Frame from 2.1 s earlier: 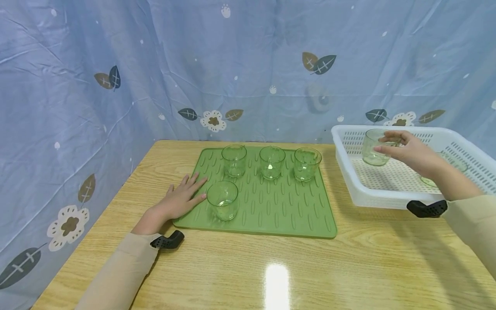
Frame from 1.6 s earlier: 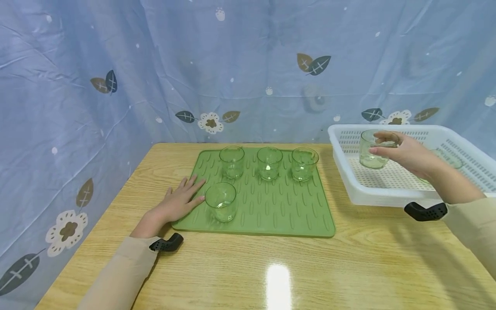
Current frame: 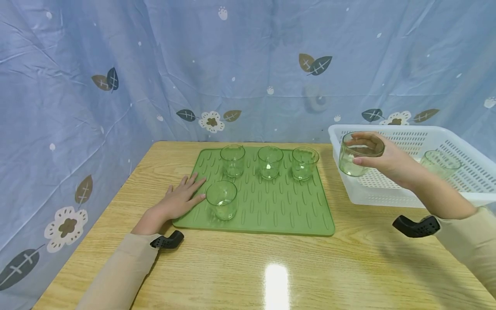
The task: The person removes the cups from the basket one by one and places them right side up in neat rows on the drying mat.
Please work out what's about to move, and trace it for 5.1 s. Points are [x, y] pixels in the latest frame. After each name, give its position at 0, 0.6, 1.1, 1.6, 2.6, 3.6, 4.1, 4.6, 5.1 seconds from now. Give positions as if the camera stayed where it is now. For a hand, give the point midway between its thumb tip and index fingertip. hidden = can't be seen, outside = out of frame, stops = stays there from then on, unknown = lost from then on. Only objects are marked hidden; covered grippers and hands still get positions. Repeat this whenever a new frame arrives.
clear green glass cup: [358, 156] [334, 163] [314, 175] [299, 183] [275, 201] [270, 205] stops
right hand: [355, 149] [328, 160] [308, 173] [293, 181] [271, 201] [266, 205] [266, 206] [272, 204] [286, 199]

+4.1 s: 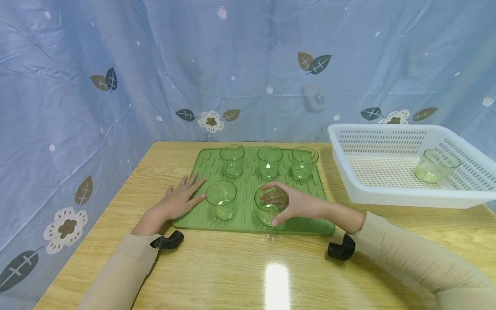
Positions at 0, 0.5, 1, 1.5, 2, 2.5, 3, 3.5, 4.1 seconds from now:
right hand: [267, 206] [272, 204] [286, 199] [312, 193] [343, 173] [374, 164] [402, 149] [432, 140] [445, 143]

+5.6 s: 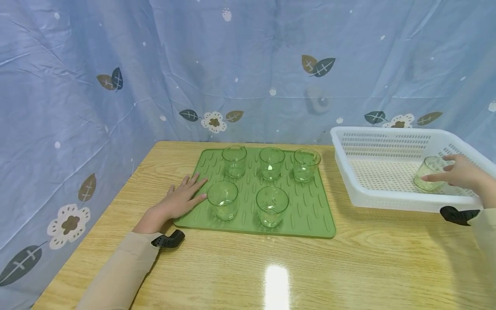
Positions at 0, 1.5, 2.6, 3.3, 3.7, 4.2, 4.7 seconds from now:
clear green glass cup: hidden [442, 158] [421, 150] [397, 148] [376, 153] [350, 164] [332, 179]

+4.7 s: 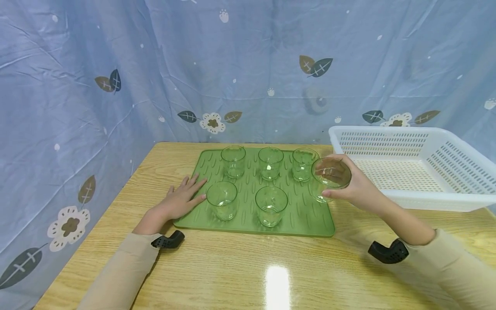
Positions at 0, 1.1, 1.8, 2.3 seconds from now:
clear green glass cup: [329, 179] [313, 207] stops
right hand: [322, 177] [311, 208] [314, 207] [316, 204]

